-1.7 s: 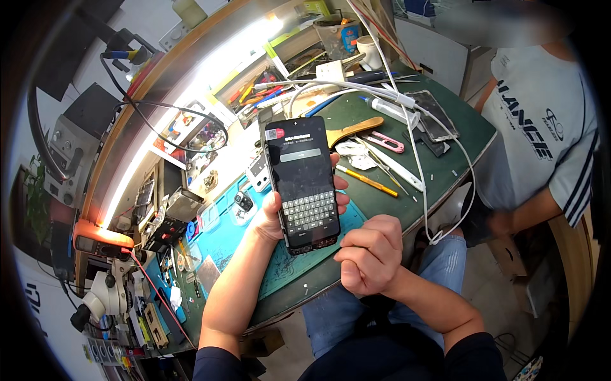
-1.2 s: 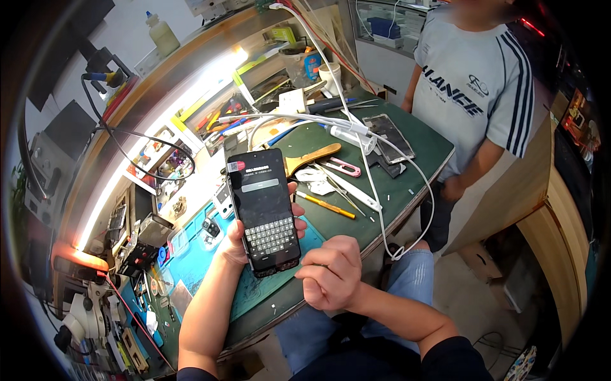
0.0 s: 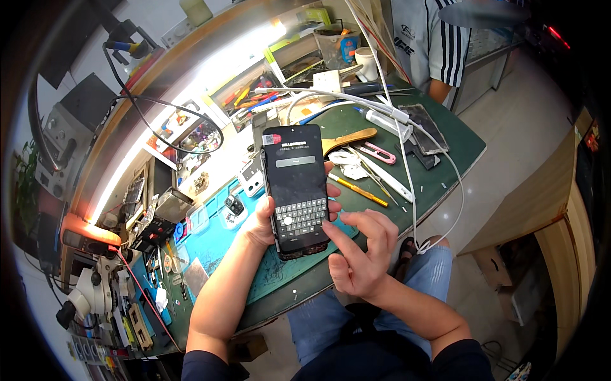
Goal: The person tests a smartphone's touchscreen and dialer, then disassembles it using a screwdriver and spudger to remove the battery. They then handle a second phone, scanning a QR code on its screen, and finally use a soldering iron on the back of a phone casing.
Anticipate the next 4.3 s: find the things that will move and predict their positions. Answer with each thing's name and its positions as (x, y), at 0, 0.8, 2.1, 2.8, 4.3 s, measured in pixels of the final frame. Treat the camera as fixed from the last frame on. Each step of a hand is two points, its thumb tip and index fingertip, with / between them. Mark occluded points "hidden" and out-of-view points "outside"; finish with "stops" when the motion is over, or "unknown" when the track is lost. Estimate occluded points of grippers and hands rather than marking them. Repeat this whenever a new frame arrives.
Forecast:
black smartphone with loose screen: (296, 190) (296, 193) (297, 191) (298, 193) (250, 246)
left hand: (268, 205)/(326, 165) (266, 205)/(323, 168) (264, 202)/(325, 165) (268, 206)/(327, 167) (217, 268)/(277, 214)
right hand: (331, 257)/(328, 227) (345, 254)/(337, 229) (338, 258)/(332, 232) (330, 258)/(347, 266) (274, 287)/(273, 249)

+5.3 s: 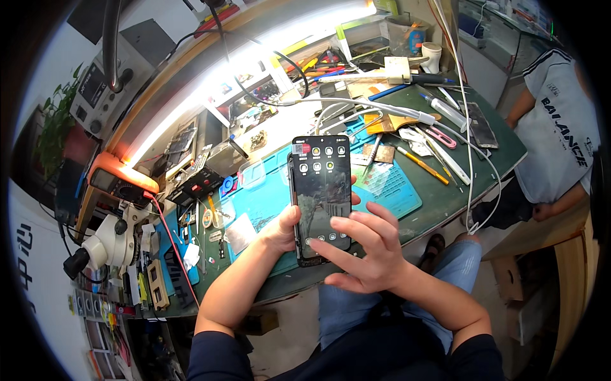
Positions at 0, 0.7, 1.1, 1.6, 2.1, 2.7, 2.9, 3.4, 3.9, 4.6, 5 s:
left hand: (294, 211)/(346, 175) (288, 218)/(349, 187) (289, 219)/(349, 189) (290, 219)/(349, 190) (288, 219)/(349, 190) (284, 216)/(349, 181) (285, 216)/(348, 181) (285, 219)/(349, 183) (294, 225)/(345, 183) (291, 223)/(345, 184) (287, 225)/(347, 189)
right hand: (325, 283)/(318, 246) (356, 245)/(358, 209) (356, 242)/(363, 205) (353, 243)/(360, 207) (353, 244)/(360, 208) (339, 287)/(329, 265) (337, 291)/(326, 265) (353, 277)/(345, 249) (345, 210)/(355, 151) (355, 257)/(353, 224) (354, 249)/(355, 214)

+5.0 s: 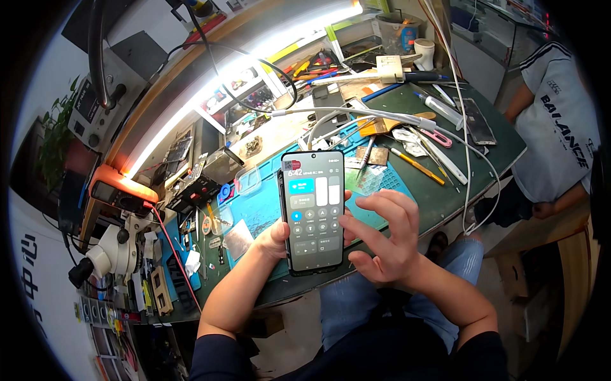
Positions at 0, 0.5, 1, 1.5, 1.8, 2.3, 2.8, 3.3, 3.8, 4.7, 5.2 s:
left hand: (280, 232)/(342, 193) (288, 232)/(338, 193) (287, 233)/(341, 191) (287, 233)/(342, 188) (288, 232)/(339, 189) (289, 229)/(338, 181) (298, 215)/(339, 184) (307, 226)/(341, 196) (278, 227)/(344, 193) stops
right hand: (346, 254)/(346, 219) (330, 237)/(333, 186) (331, 246)/(335, 196) (331, 254)/(331, 206) (334, 244)/(333, 197) (334, 258)/(331, 214) (334, 246)/(334, 196) (335, 242)/(336, 192) (343, 264)/(341, 218) (341, 297)/(330, 270) (329, 276)/(329, 237)

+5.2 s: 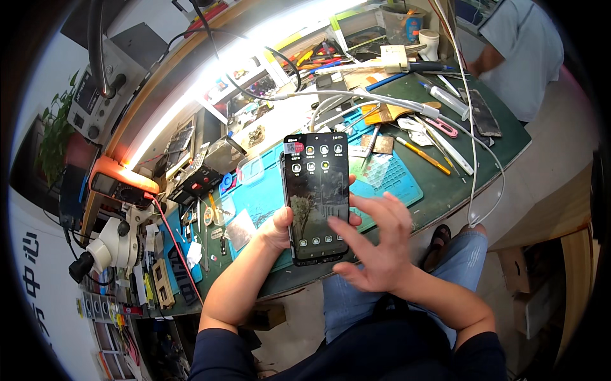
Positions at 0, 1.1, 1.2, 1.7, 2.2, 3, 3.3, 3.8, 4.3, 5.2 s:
black smartphone with loose screen: (316, 198) (299, 200) (298, 199) (298, 201) (297, 198) (297, 199) (299, 199) (301, 202) stops
left hand: (283, 216)/(348, 177) (248, 191)/(332, 176) (248, 192)/(331, 176) (244, 193)/(335, 181) (243, 187)/(331, 176) (241, 187)/(332, 178) (242, 188)/(336, 179) unknown
right hand: (334, 266)/(334, 226) (331, 233)/(320, 232) (331, 232)/(319, 232) (331, 223)/(316, 222) (329, 217)/(315, 223) (328, 219)/(314, 221) (330, 220)/(316, 221) (331, 223)/(319, 222) stops

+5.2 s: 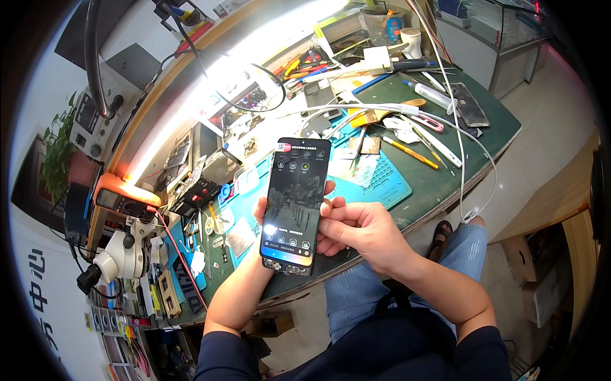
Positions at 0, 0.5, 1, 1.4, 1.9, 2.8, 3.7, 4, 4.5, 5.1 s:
black smartphone with loose screen: (295, 206) (296, 206) (296, 206) (296, 207) (302, 207) (319, 212) (323, 219) (322, 218) (323, 219) (327, 227)
white multi-lead power cable: (409, 110) (409, 110) (409, 110) (409, 110) (409, 110) (409, 110) (409, 110) (409, 110) (409, 110) (452, 141)
left hand: (251, 197)/(328, 184) (253, 197)/(329, 183) (253, 197)/(329, 184) (252, 198)/(329, 183) (254, 203)/(332, 181) (282, 224)/(343, 190) (285, 229)/(347, 199) (286, 232)/(344, 193) (284, 233)/(346, 209) (288, 235)/(355, 226)

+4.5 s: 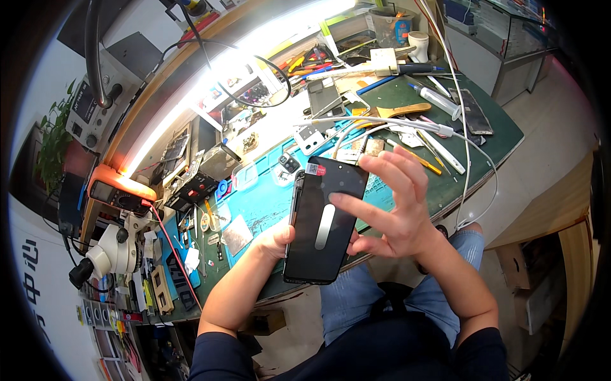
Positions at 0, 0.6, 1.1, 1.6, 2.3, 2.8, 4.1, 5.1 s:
black smartphone with loose screen: (325, 220) (328, 229) (330, 244) (322, 248) (331, 234) (340, 293) (305, 225) (302, 230)
white multi-lead power cable: (444, 130) (459, 148) (392, 181) (406, 185) (449, 117) stops
left hand: (285, 234)/(347, 211) (289, 236)/(356, 228) (295, 242)/(354, 250) (296, 234)/(355, 257) (325, 195)/(365, 230) (328, 239)/(383, 289) (275, 272)/(261, 252) (299, 262)/(280, 236)
right hand: (351, 253)/(342, 200) (385, 169)/(361, 158) (381, 205)/(367, 194) (386, 209)/(369, 199) (379, 242)/(317, 193) (376, 285)/(323, 269) (372, 225)/(332, 188) (296, 218)/(295, 214)

